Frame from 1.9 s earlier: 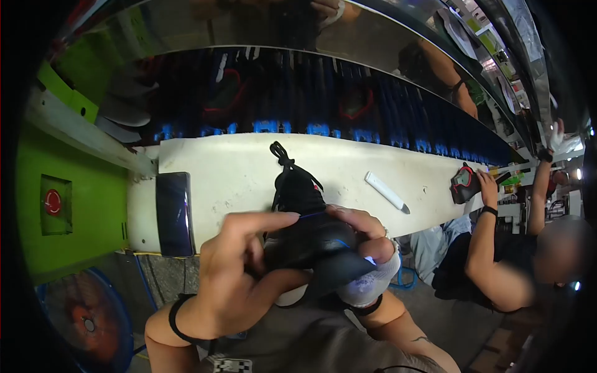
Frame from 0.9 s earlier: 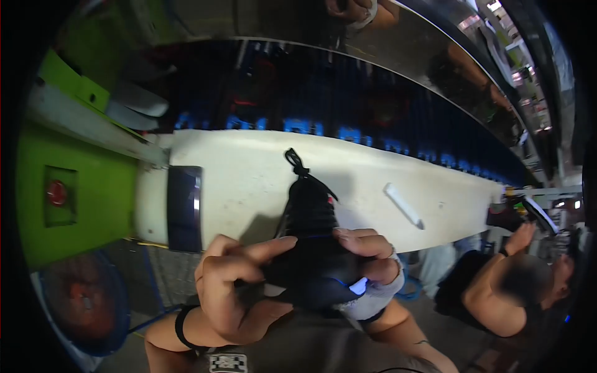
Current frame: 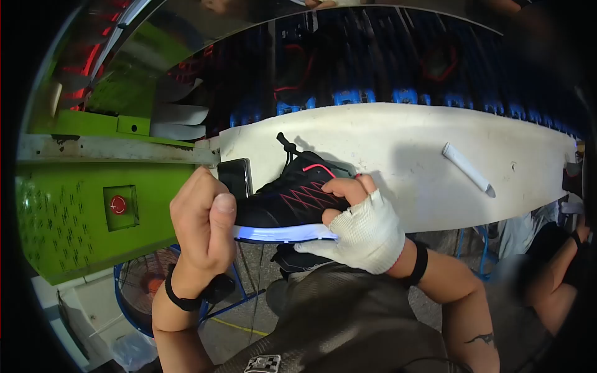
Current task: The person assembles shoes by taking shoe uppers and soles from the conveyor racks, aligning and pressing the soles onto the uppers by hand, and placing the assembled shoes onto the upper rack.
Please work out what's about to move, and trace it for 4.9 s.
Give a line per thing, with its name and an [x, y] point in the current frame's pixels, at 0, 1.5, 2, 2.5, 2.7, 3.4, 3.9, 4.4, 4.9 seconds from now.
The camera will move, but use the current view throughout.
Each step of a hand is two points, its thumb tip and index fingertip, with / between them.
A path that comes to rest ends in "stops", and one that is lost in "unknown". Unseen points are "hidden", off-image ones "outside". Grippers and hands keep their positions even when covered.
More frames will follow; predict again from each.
black shoe upper with red trim: [289, 198] [389, 165] [370, 168] [375, 180] [308, 201] [257, 219] [305, 215] [265, 287] [338, 201]
white and black sole: [285, 234] [404, 198] [396, 205] [392, 209] [379, 205] [325, 192] [364, 186] [316, 292] [340, 224]
left hand: [233, 191]/[223, 203] [381, 212]/[358, 178] [378, 219]/[349, 197] [373, 222]/[369, 155] [313, 249]/[327, 165] [264, 238]/[259, 160] [311, 223]/[303, 152] [275, 272]/[288, 239] [310, 247]/[311, 187]
right hand: [310, 244]/[332, 222] [420, 205]/[455, 137] [405, 231]/[449, 146] [393, 218]/[446, 183] [433, 171]/[417, 168] [336, 199]/[295, 128] [353, 178]/[332, 93] [316, 339]/[272, 226] [369, 231]/[384, 175]

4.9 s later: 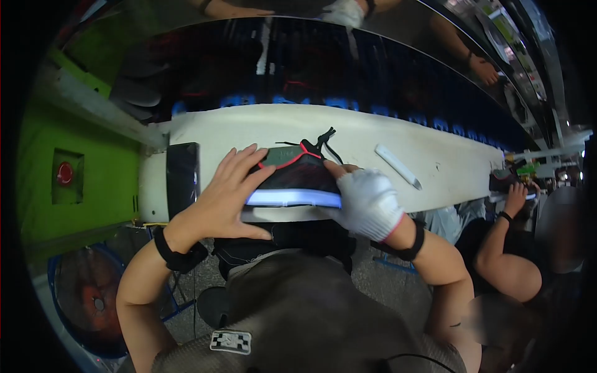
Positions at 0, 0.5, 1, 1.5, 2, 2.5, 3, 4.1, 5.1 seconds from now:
black shoe upper with red trim: [297, 173] [311, 166] hidden hidden hidden hidden hidden hidden hidden
white and black sole: [295, 199] [312, 196] hidden hidden hidden hidden hidden hidden hidden
black shoe upper with red trim: hidden [199, 69] [199, 69] [212, 72] [218, 67] [297, 212] [296, 171] [358, 200] [329, 170]
white and black sole: hidden outside outside outside outside outside [410, 141] [368, 246] [323, 233]
left hand: [266, 222]/[271, 161] [302, 170]/[290, 141] [251, 85]/[244, 70] [242, 67]/[222, 49] [244, 85]/[229, 48] [273, 207]/[292, 173] [327, 219]/[344, 198] [338, 256]/[310, 217] [344, 201]/[323, 168]
right hand: [320, 204]/[333, 156] [336, 203]/[346, 165] unknown

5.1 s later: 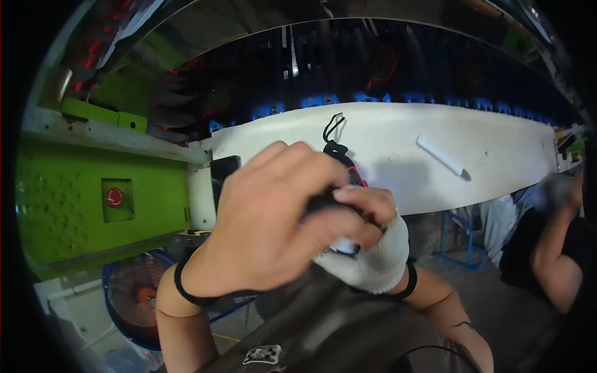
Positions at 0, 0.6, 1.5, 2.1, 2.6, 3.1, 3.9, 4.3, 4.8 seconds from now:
black shoe upper with red trim: [340, 182] [286, 192] [382, 167] [434, 170] [351, 176] [359, 153] [432, 181] [323, 214] [355, 172]
white and black sole: [343, 244] [287, 225] [400, 193] [435, 187] [390, 175] [390, 142] [450, 168] [320, 253] [355, 199]
left hand: [348, 218]/[327, 184] [279, 177]/[255, 192] [384, 232]/[392, 182] [405, 192]/[393, 140] [324, 226]/[328, 147] [283, 209]/[283, 128] [364, 222]/[397, 118] [261, 247]/[283, 226] [342, 211]/[334, 151]
right hand: [314, 247]/[344, 228] [315, 232]/[338, 208] [432, 208]/[457, 149] [414, 201]/[434, 128] [408, 159]/[383, 155] [326, 170]/[310, 102] [412, 178]/[392, 124] [346, 270]/[327, 188] [369, 210]/[385, 161]

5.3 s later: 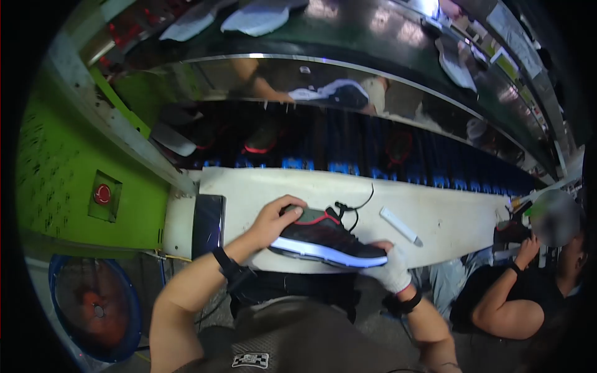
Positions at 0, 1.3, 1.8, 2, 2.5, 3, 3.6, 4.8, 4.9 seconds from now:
black shoe upper with red trim: [322, 231] outside outside outside hidden hidden hidden hidden hidden
white and black sole: [326, 255] outside outside outside hidden hidden hidden hidden hidden
black shoe upper with red trim: [207, 132] [223, 133] [236, 125] [298, 150] [316, 254] [319, 227] [336, 243] [293, 224] [290, 220]
white and black sole: [261, 15] [261, 15] [256, 4] [315, 8] [400, 207] [400, 209] [355, 281] [287, 251] [282, 245]
left hand: [306, 213]/[309, 205] [242, 122]/[230, 105] [247, 134]/[233, 102] [272, 178]/[268, 133] [323, 292]/[345, 288] [320, 225]/[304, 190] [331, 276]/[321, 244] [286, 216]/[261, 218] [283, 208]/[258, 213]
right hand: [355, 266]/[366, 241] [191, 1]/outside [307, 39]/[300, 30] [368, 45]/[373, 29] [435, 181]/[444, 171] [441, 203]/[432, 190] [348, 268]/[367, 265] [277, 267]/[304, 252] [272, 261]/[296, 245]

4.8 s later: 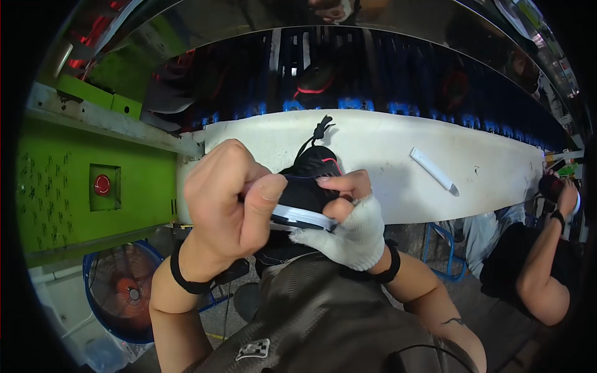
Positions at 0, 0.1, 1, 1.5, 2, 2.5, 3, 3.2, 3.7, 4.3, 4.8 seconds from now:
black shoe upper with red trim: [306, 182] [301, 178] [298, 171] [406, 167] [382, 161] [395, 168] [304, 197] [301, 192] [292, 176] [364, 224] [298, 189]
white and black sole: [300, 218] [295, 211] [292, 202] [418, 195] [389, 192] [393, 198] [359, 194] [352, 188] [359, 163] [401, 193] [299, 220]
left hand: [290, 176]/[258, 182] [286, 165]/[253, 176] [291, 144]/[279, 162] [394, 212]/[383, 179] [392, 206]/[371, 193] [383, 206]/[373, 173] [316, 246]/[325, 154] [304, 232]/[308, 139] [281, 201]/[284, 126] [328, 243]/[336, 180] [265, 240]/[276, 188]
right hand: [293, 234]/[325, 215] [287, 229]/[315, 206] [322, 220]/[351, 177] [415, 211]/[455, 152] [403, 212]/[427, 155] [408, 209]/[429, 166] [372, 174]/[347, 165] [346, 228]/[349, 132] [406, 153]/[357, 96] [373, 242]/[361, 140] [333, 229]/[340, 165]

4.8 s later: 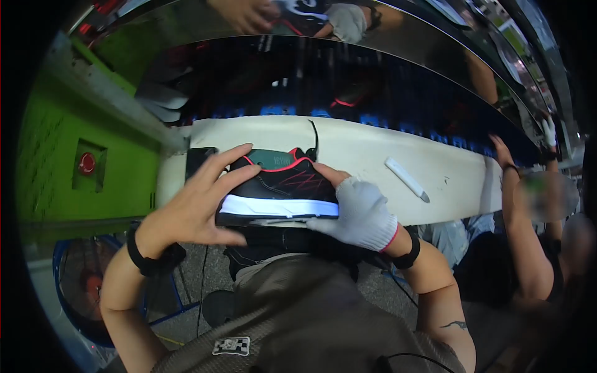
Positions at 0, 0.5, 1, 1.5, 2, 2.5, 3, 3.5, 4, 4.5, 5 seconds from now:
black shoe upper with red trim: [280, 177] [306, 175] hidden hidden hidden hidden hidden hidden hidden hidden hidden
white and black sole: [278, 209] [308, 209] hidden hidden hidden hidden hidden hidden hidden hidden hidden
black shoe upper with red trim: hidden hidden hidden [209, 79] [204, 81] [300, 177] [285, 198] [282, 186] [294, 179] [327, 182] [345, 190]
white and black sole: hidden outside outside outside outside outside outside outside [390, 151] [369, 223] [361, 240]
left hand: [245, 226]/[262, 172] [295, 184]/[283, 150] [269, 85]/[271, 59] [229, 72]/[215, 58] [220, 81]/[195, 64] [266, 182]/[272, 141] [307, 244]/[329, 237] [311, 233]/[326, 220] [284, 167]/[269, 138] [331, 209]/[323, 162] [361, 256]/[315, 216]
right hand: [309, 219]/[317, 161] [328, 216]/[337, 178] unknown

